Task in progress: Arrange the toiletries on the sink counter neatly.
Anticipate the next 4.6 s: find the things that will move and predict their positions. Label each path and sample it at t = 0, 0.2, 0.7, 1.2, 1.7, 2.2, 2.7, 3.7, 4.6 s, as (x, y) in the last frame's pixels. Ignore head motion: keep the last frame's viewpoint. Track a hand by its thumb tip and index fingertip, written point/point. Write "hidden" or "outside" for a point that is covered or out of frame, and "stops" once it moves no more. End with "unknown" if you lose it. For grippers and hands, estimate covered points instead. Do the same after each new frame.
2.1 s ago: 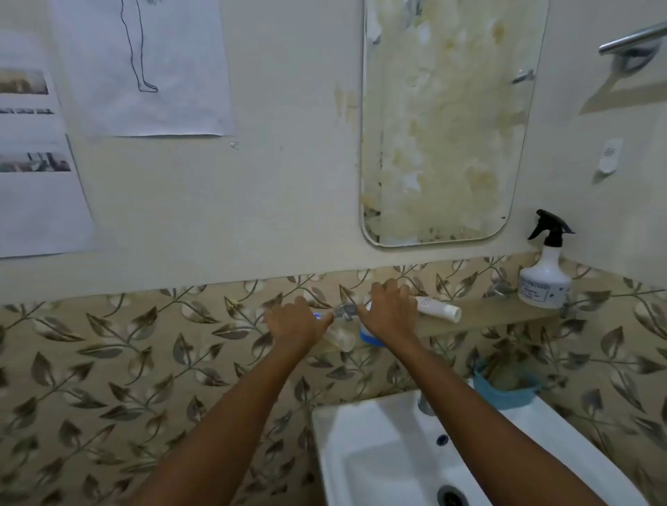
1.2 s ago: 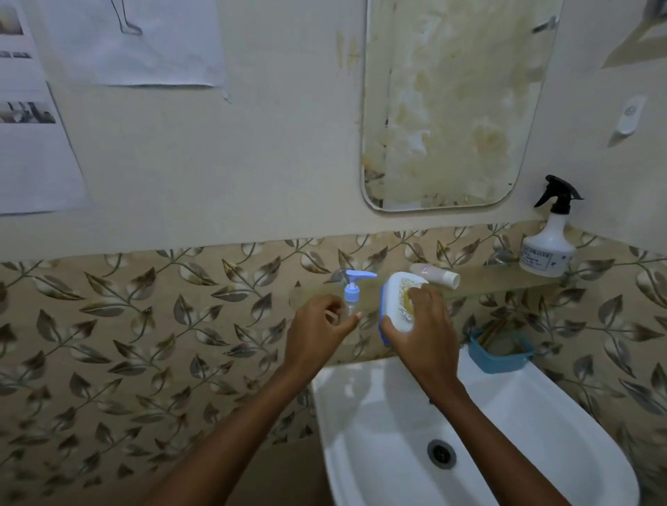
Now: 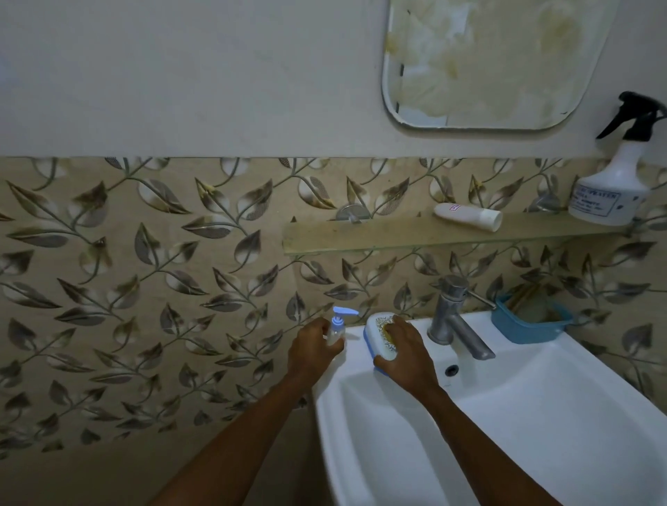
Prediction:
white-pink toiletry tube: (468, 216) (468, 216) (468, 216) (468, 216) (469, 211) (465, 214) (463, 325) (426, 312) (432, 302)
left hand: (343, 337)/(332, 331) (346, 336)/(333, 329) (352, 335)/(336, 322) (361, 344)/(338, 315) (355, 294)/(350, 304) (366, 285)/(367, 287) (393, 290)/(394, 294) (378, 289)/(379, 290) (432, 209)/(446, 199)
right hand: (373, 357)/(390, 319) (370, 359)/(387, 320) (366, 355)/(388, 317) (372, 355)/(395, 320) (481, 216)/(492, 203) (470, 216)/(480, 207) (444, 339)/(451, 326) (425, 313)/(425, 325) (613, 226)/(612, 233)

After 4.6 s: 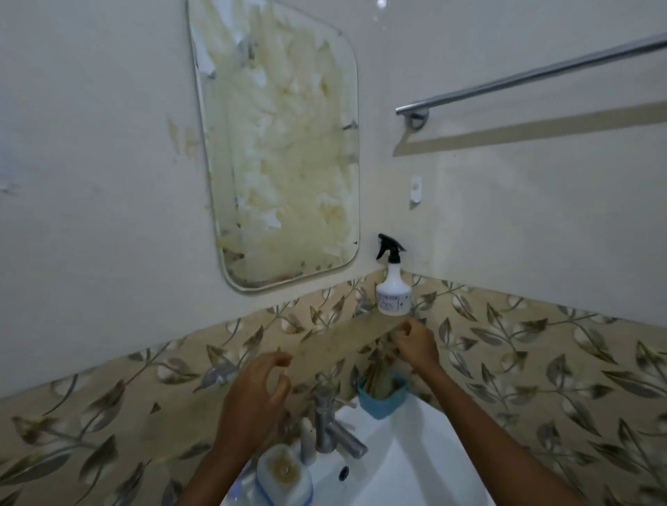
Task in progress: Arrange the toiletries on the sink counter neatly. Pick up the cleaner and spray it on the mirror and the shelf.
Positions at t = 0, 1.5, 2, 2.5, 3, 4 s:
white spray bottle with black trigger: (394, 286) (357, 261) (333, 243) (349, 196) (353, 143) (405, 168)
left hand: (286, 371)/(294, 359) (382, 292)/(335, 244) (356, 270)/(298, 215) (177, 102)/(161, 62) (176, 107)/(158, 63) (177, 107)/(155, 61)
right hand: (398, 333)/(399, 337) (343, 219)/(355, 214) (312, 195)/(312, 178) (328, 121)/(320, 120) (328, 69)/(320, 70) (390, 114)/(385, 115)

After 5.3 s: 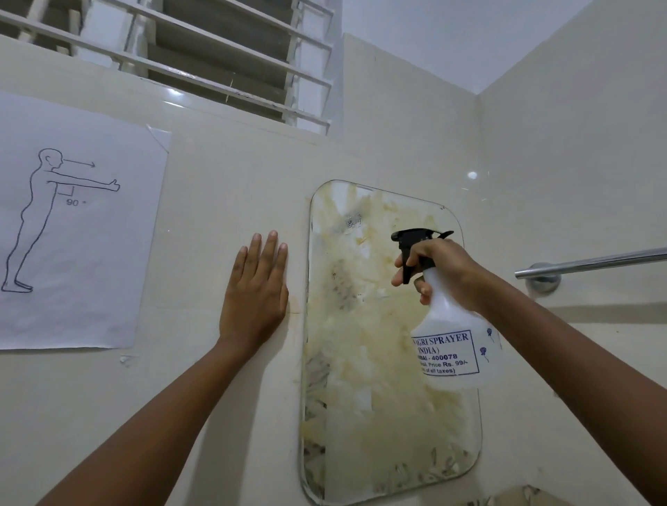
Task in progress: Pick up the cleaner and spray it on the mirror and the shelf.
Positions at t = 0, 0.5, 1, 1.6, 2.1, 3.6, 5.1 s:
white spray bottle with black trigger: (450, 327) (469, 374) (520, 412) (566, 437) (549, 483) outside outside
left hand: (278, 279)/(278, 243) (282, 277)/(278, 243) (283, 278)/(278, 244) (283, 278)/(279, 243) (287, 284)/(278, 245) (275, 410)/(270, 356) (275, 410)/(269, 357)
right hand: (412, 265)/(401, 267) (423, 290)/(415, 304) (485, 324)/(477, 333) (529, 353)/(521, 364) (499, 379)/(493, 393) outside (528, 438)/(516, 441)

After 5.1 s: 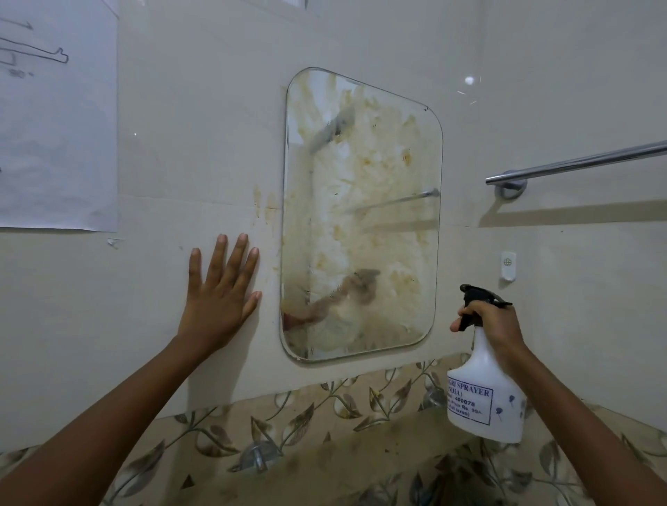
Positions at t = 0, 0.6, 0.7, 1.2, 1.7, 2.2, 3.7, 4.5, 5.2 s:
white spray bottle with black trigger: (485, 379) (496, 282) (493, 269) (473, 223) (472, 199) (422, 160) (451, 286) (425, 383) (493, 360)
left hand: (258, 290)/(250, 248) (256, 288)/(248, 247) (255, 276)/(247, 235) (263, 238)/(256, 199) stops
right hand: (467, 311)/(457, 313) (477, 222)/(468, 230) (475, 213)/(466, 219) (460, 170)/(452, 176) (463, 152)/(454, 156) (406, 101)/(397, 108) (430, 231)/(421, 236) (392, 316)/(382, 319) (477, 300)/(469, 304)

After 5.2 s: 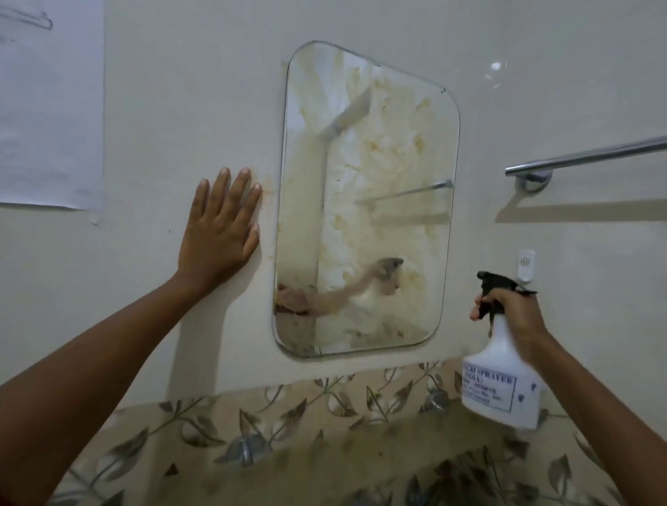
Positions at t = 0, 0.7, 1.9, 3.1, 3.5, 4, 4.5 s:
white spray bottle with black trigger: (501, 365) outside outside outside outside outside outside
left hand: (254, 224)/(254, 183) (168, 438)/(188, 427) outside outside/(199, 480) outside/(196, 482) outside/(197, 478) outside/(165, 469)
right hand: (488, 300)/(479, 303) (403, 442)/(384, 443) (370, 462)/(358, 471) (524, 425)/(522, 432) (477, 444)/(470, 447) (401, 464)/(399, 477) (312, 493)/(304, 499)

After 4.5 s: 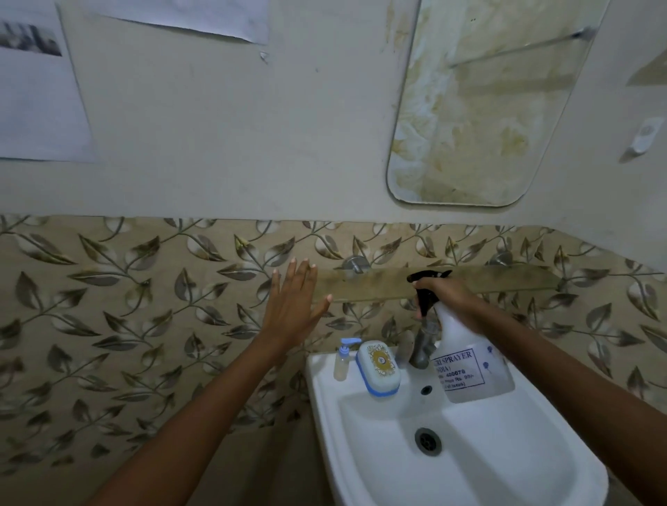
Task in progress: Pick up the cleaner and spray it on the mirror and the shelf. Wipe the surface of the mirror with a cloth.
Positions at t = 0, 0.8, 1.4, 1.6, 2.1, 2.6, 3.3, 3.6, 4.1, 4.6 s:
white spray bottle with black trigger: (464, 351) (409, 364) (522, 354) (555, 346) (588, 343) (518, 390) (470, 326) (463, 332) stops
left hand: (330, 296)/(313, 262) (319, 294)/(303, 260) (372, 280)/(357, 254) (394, 286)/(379, 256) (417, 279)/(412, 265) (461, 296)/(464, 298) (454, 305)/(458, 312) (455, 317)/(460, 322) (463, 315)/(470, 315) (471, 291)/(480, 293)
right hand: (417, 286)/(409, 290) (362, 288)/(353, 288) (484, 285)/(479, 294) (523, 280)/(518, 287) (575, 281)/(568, 293) (502, 347)/(503, 367) (455, 308)/(456, 316) (456, 320)/(458, 318) (486, 331)/(486, 338) (478, 331)/(482, 333)

